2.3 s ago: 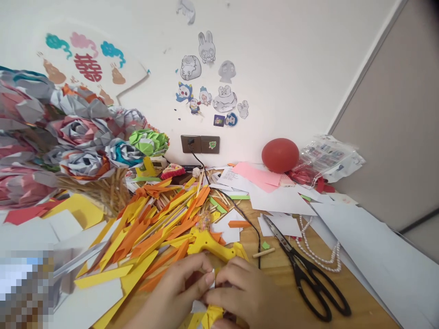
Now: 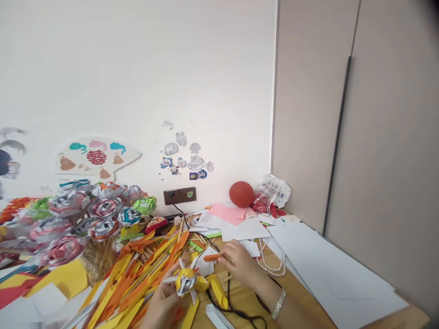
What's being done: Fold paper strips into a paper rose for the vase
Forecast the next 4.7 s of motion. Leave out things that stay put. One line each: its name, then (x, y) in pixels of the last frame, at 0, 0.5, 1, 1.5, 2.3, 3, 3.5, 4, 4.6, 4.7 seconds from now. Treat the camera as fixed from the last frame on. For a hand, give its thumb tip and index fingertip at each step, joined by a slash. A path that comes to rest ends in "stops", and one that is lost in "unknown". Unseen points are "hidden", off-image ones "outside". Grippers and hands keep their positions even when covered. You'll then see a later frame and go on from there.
yellow and white paper rose: (185, 281) (178, 280) (197, 296) (196, 306) (200, 304) (200, 303) (199, 308) (197, 309) (199, 302) (199, 303)
left hand: (194, 289)/(189, 258) (186, 287)/(181, 257) (197, 307)/(196, 274) (200, 311)/(201, 281) (189, 313)/(198, 275) (197, 295)/(202, 298) (197, 296)/(202, 298) (196, 295)/(197, 304) (192, 297)/(197, 296) (193, 297)/(198, 297)
right hand: (220, 258)/(219, 259) (228, 277)/(228, 280) (210, 277)/(205, 282) (197, 303)/(199, 298) (203, 292)/(200, 291) (204, 296)/(196, 285) (202, 296)/(196, 286) (199, 298)/(198, 287) (207, 281)/(209, 282) (207, 280)/(209, 282)

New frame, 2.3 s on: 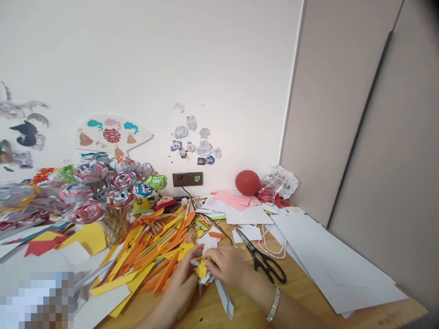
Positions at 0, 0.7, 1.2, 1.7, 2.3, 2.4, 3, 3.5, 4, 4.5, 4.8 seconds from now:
left hand: (194, 278)/(202, 248) (201, 263)/(205, 266) (201, 264)/(205, 267) (200, 263)/(201, 271) (197, 264)/(202, 264) (198, 264)/(203, 265) (191, 265)/(201, 259) (195, 269)/(205, 259) (196, 268)/(207, 258) (201, 269)/(207, 266) (198, 270)/(210, 262)
right hand: (206, 262)/(204, 261) (207, 265)/(201, 256) (206, 265)/(200, 256) (203, 267)/(202, 257) (211, 254)/(212, 255) (211, 253)/(212, 255) (217, 240)/(215, 248) (212, 239)/(213, 250) (213, 239)/(214, 250) (214, 244)/(217, 254) (214, 247)/(217, 254)

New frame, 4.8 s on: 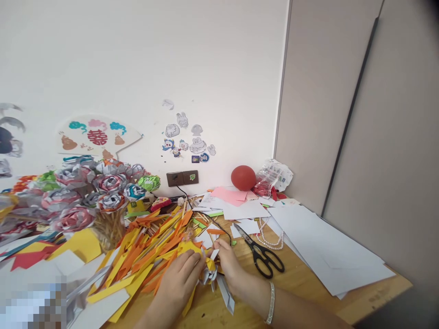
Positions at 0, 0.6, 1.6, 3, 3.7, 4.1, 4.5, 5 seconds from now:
yellow and white paper rose: (209, 268) (213, 268) (203, 264) (203, 278) (203, 287) (202, 286) (202, 279) (201, 279)
left hand: (197, 269)/(208, 260) (209, 283)/(212, 261) (206, 272)/(205, 261) (200, 266)/(203, 268) (199, 266)/(201, 274) (200, 265)/(200, 276) (195, 264)/(196, 271) (189, 269)/(197, 271)
right hand: (212, 244)/(215, 251) (211, 247)/(213, 249) (204, 259)/(203, 257) (204, 263)/(202, 264) (204, 264)/(199, 264) (205, 267)/(202, 271) (210, 254)/(211, 263) (212, 251)/(213, 260)

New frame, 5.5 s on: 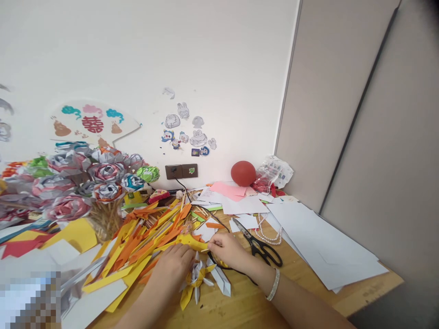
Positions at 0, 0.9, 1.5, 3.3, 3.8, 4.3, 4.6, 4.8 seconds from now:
yellow and white paper rose: (198, 271) (198, 271) (200, 269) (197, 263) (197, 263) (195, 258) (198, 254) (197, 253)
left hand: (191, 258)/(194, 265) (195, 255)/(195, 264) (194, 256)/(200, 259) (193, 253)/(195, 263) (196, 257)/(196, 253) (194, 268)/(200, 251) (199, 262)/(198, 253) (197, 260)/(198, 247)
right hand: (211, 246)/(210, 254) (203, 253)/(200, 257) (203, 247)/(210, 257) (205, 238)/(209, 244) (207, 242)/(205, 243) (206, 249)/(203, 247) stops

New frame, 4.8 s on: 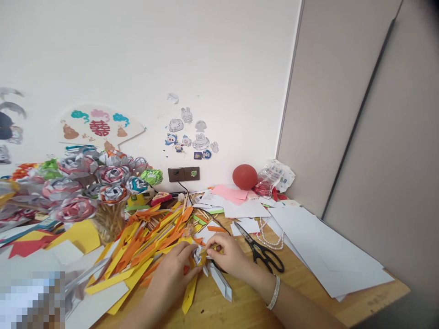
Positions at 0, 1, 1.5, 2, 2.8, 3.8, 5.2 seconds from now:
left hand: (198, 264)/(200, 251) (198, 261)/(200, 242) (198, 256)/(201, 259) (196, 265)/(195, 273) (197, 258)/(200, 266) (197, 261)/(201, 268) (194, 255)/(200, 259)
right hand: (208, 251)/(204, 251) (203, 260)/(203, 262) (204, 256)/(205, 261) (202, 265)/(202, 270) (211, 244)/(212, 247) (205, 246)/(206, 248) (202, 255)/(203, 258)

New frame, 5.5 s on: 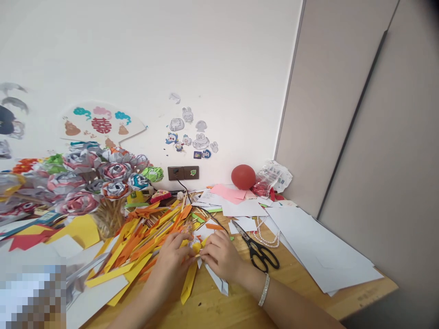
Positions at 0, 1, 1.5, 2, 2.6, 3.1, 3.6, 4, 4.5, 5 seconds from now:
right hand: (203, 252)/(201, 257) (211, 238)/(209, 240) (206, 240)/(206, 242) (205, 245)/(205, 244) (205, 251)/(202, 252) (205, 245)/(207, 245) (199, 258)/(201, 255) (198, 258)/(201, 257) stops

